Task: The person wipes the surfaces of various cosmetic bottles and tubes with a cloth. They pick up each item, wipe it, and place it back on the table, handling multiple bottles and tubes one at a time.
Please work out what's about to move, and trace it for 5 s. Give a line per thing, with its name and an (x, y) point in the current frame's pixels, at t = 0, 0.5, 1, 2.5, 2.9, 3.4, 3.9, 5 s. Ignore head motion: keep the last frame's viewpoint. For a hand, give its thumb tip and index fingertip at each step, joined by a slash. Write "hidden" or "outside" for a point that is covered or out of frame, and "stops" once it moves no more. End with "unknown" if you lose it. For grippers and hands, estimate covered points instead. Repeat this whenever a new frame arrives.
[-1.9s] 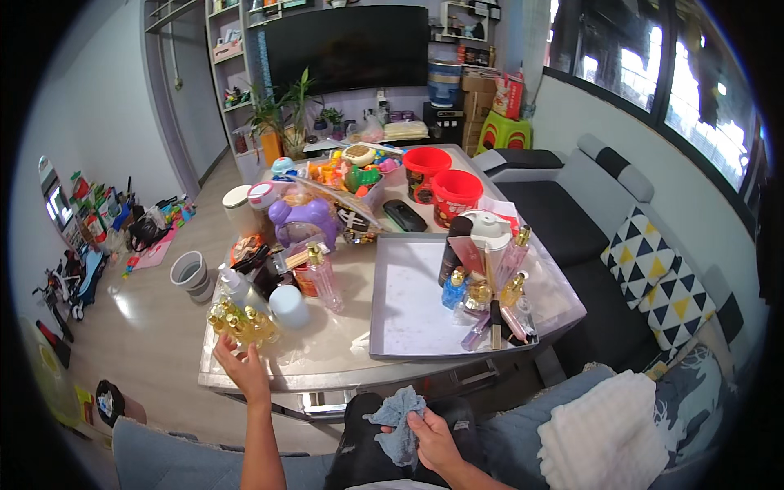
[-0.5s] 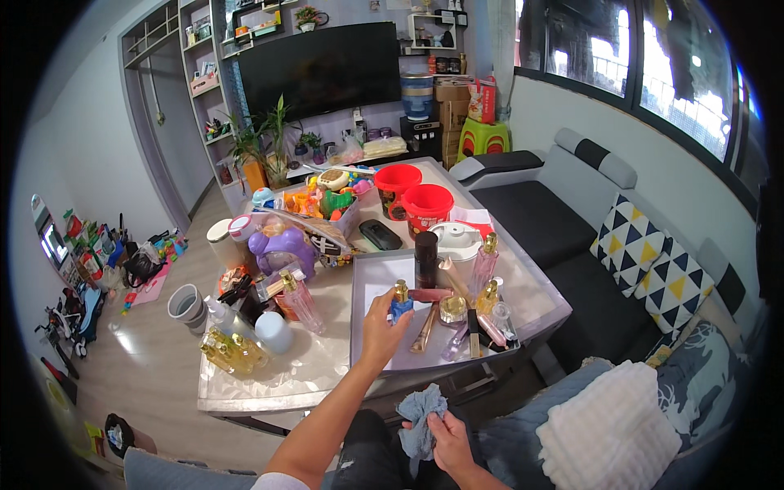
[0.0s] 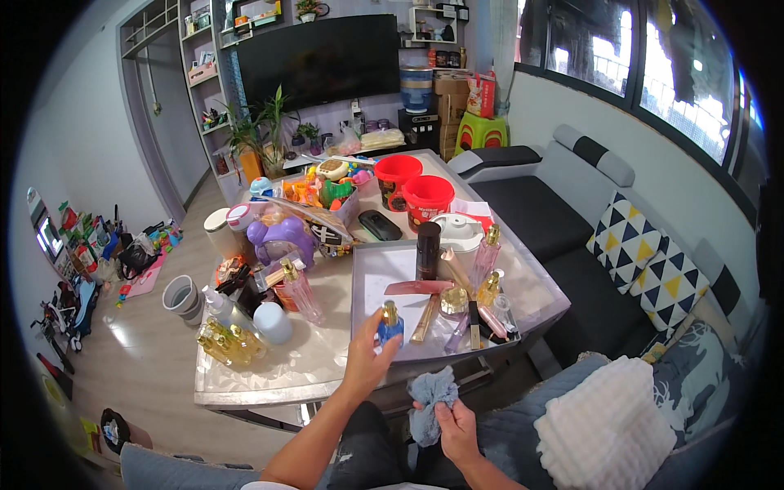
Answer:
blue-grey cloth: (430, 402) (404, 363) (417, 365) (394, 367) (397, 377) (396, 373) (393, 388) (383, 378)
blue perfume bottle with gold cap: (390, 325) (394, 395) (397, 391) (377, 373) (374, 372) (376, 384) (364, 381) (356, 385)
left hand: (398, 338)/(384, 309) (405, 406)/(403, 372) (405, 402)/(395, 366) (383, 384)/(378, 358) (361, 372)/(373, 352) (376, 379)/(381, 359) (353, 372)/(367, 359) (334, 373)/(365, 373)
right hand: (436, 403)/(426, 394) (402, 389)/(410, 368) (408, 382)/(419, 371) (378, 400)/(385, 382) (388, 405)/(390, 391) (383, 396)/(391, 378) (383, 415)/(387, 405) (362, 403)/(378, 393)

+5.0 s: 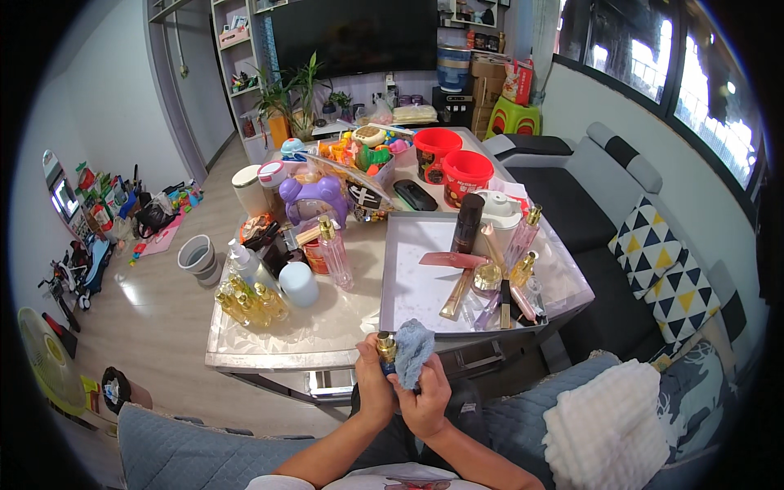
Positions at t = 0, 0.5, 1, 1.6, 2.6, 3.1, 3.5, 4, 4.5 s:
blue-grey cloth: (413, 349) (410, 362) (400, 414) (400, 422) (424, 355) (407, 383) (414, 388) stops
blue perfume bottle with gold cap: (387, 354) (381, 349) (405, 363) (396, 376) (388, 368) (335, 316) (325, 297) (321, 290) (317, 286)
left hand: (363, 340)/(393, 343) (350, 329)/(383, 329) (421, 365)/(409, 344) (414, 385)/(413, 360) (410, 378)/(397, 338) (354, 317)/(332, 303) (339, 300)/(316, 286) (333, 298)/(310, 278) (321, 299)/(301, 279)
right hand: (388, 374)/(406, 365) (398, 381)/(394, 366) (416, 374)/(407, 370) (414, 379)/(405, 370) (411, 381)/(408, 360) (422, 385)/(418, 365) (426, 390)/(421, 371) (424, 391)/(417, 376) (425, 393)/(416, 383)

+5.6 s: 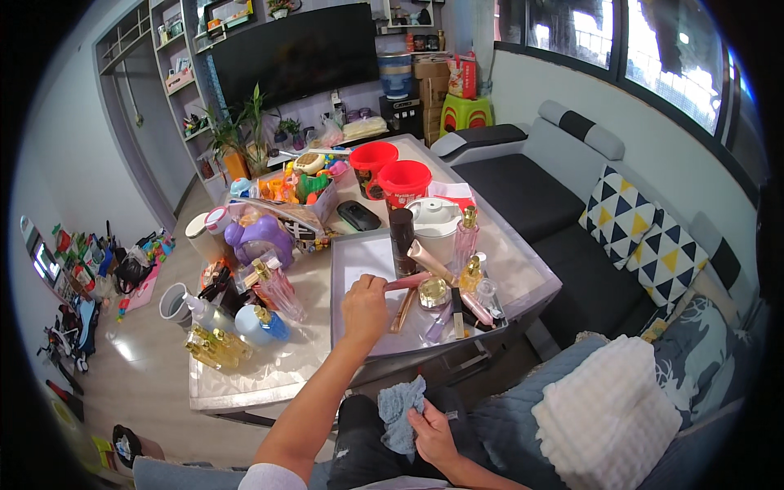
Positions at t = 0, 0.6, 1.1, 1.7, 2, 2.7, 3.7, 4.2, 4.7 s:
blue-grey cloth: (399, 412) (407, 410) (408, 410) (370, 348) (363, 399) (376, 387) (373, 414) (373, 385) (368, 365)
tall dark brown bottle: (403, 241) (402, 237) (355, 235) (378, 394) (385, 418) (374, 410) (316, 369) (336, 368) (349, 392)
left hand: (384, 294)/(383, 283) (410, 257)/(394, 231) (370, 248)/(350, 228) (411, 402)/(393, 364) (406, 425)/(401, 399) (400, 411)/(379, 378) (336, 376)/(336, 348) (347, 386)/(343, 354) (367, 422)/(350, 365)
right hand: (409, 409)/(400, 399) (416, 407)/(408, 397) (418, 407)/(410, 395) (386, 392)/(385, 367) (378, 400)/(381, 385) (400, 389)/(397, 370) (370, 409)/(369, 387) (368, 426)/(376, 380) (367, 396)/(352, 373)

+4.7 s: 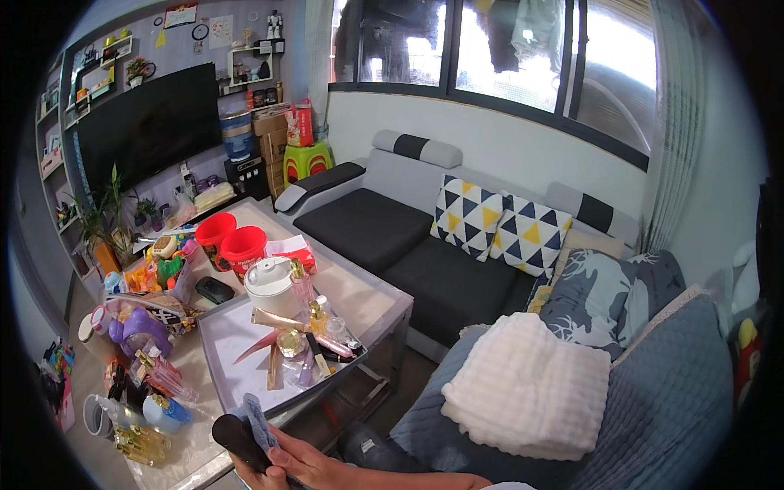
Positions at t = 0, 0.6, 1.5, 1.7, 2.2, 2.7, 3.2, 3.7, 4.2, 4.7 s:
blue-grey cloth: (257, 421) (277, 440) (292, 455) (270, 424) (280, 416) (288, 408) (275, 401) (291, 438) (315, 484) (299, 439)
tall dark brown bottle: (243, 445) (253, 443) (250, 426) (238, 435) (236, 414) (270, 429) (263, 412) (242, 424) (251, 427) (244, 414)
left hand: (274, 468)/(244, 425) (263, 456)/(243, 424) (258, 438)/(227, 408) (266, 440)/(229, 413) (255, 435)/(236, 411) (272, 438)/(258, 411) (265, 427)/(267, 404) (226, 429)/(234, 404) (250, 446)/(255, 403) (257, 411)/(240, 396)
right hand: (267, 447)/(249, 433) (288, 441)/(282, 455) (282, 422)/(268, 431) (276, 426)/(262, 434) (272, 445)/(272, 408) (284, 416)/(280, 414) (267, 439)/(269, 407) (281, 461)/(277, 436) (299, 417)/(276, 424) (300, 415)/(288, 424)

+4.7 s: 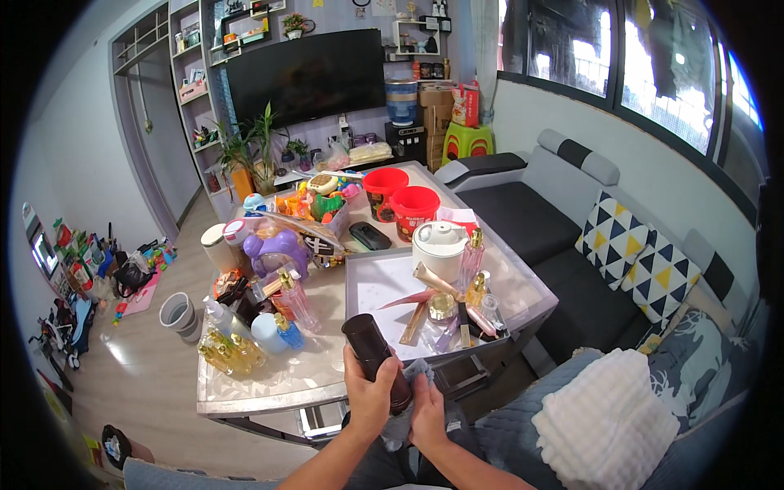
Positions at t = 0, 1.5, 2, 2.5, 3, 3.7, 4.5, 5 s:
blue-grey cloth: (408, 398) (415, 383) (404, 411) (424, 413) (427, 412) (426, 414) (428, 417) (432, 421)
tall dark brown bottle: (376, 359) (389, 367) (338, 308) (298, 239) (300, 251) (304, 273) stops
left hand: (393, 360)/(377, 341) (396, 381)/(388, 339) (334, 292)/(330, 281) (300, 221)/(288, 208) (301, 243)/(291, 228) (301, 268)/(290, 241) (345, 255)/(335, 236) (415, 279)/(412, 266)
right hand: (422, 376)/(404, 381) (411, 390)/(395, 371) (413, 392)/(394, 400) (437, 391)/(416, 398) (439, 391)/(420, 397) (437, 395)/(418, 401) (439, 398)/(422, 404) (442, 402)/(425, 408)

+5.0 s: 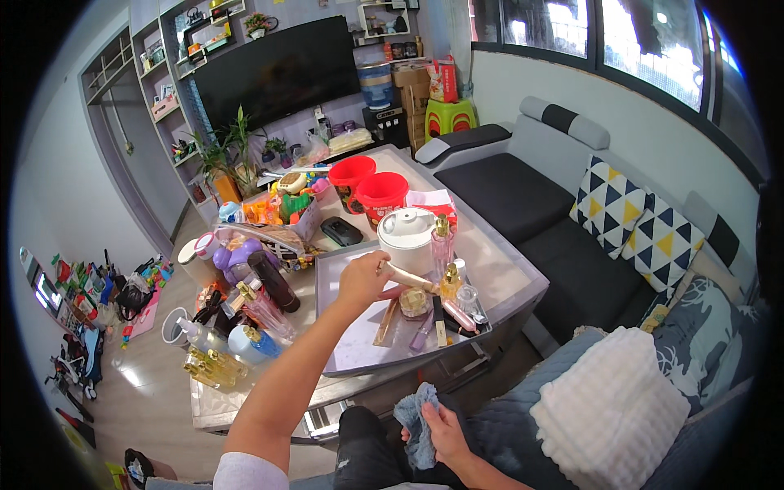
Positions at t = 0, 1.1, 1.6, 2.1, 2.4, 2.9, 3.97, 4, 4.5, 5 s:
blue-grey cloth: (416, 423) (408, 427) (409, 426) (411, 426) (404, 428) (404, 411) (378, 399) (374, 402) (360, 431) (376, 406)
pale beige cosmetic tube: (407, 277) (407, 277) (406, 285) (399, 286) (375, 289) (372, 315) (375, 396) (369, 401) (324, 397) (346, 401)
pink cosmetic tube: (391, 293) (390, 290) (386, 306) (381, 322) (378, 332) stops
left hand: (388, 274)/(384, 259) (388, 277)/(383, 267) (391, 294)/(387, 282) (379, 296)/(378, 287) (357, 295)/(358, 290) (358, 340)/(367, 346) (331, 400)/(331, 392) (332, 399)/(332, 387) (310, 393)/(313, 378) (339, 418)/(330, 397)
right hand: (425, 403)/(408, 409) (417, 407)/(400, 411) (418, 407)/(401, 413) (418, 407)/(402, 411) (412, 409)/(396, 413) (417, 396)/(399, 386) (370, 404)/(367, 395) (365, 408)/(363, 399) (349, 424)/(348, 422) (377, 407)/(371, 401)

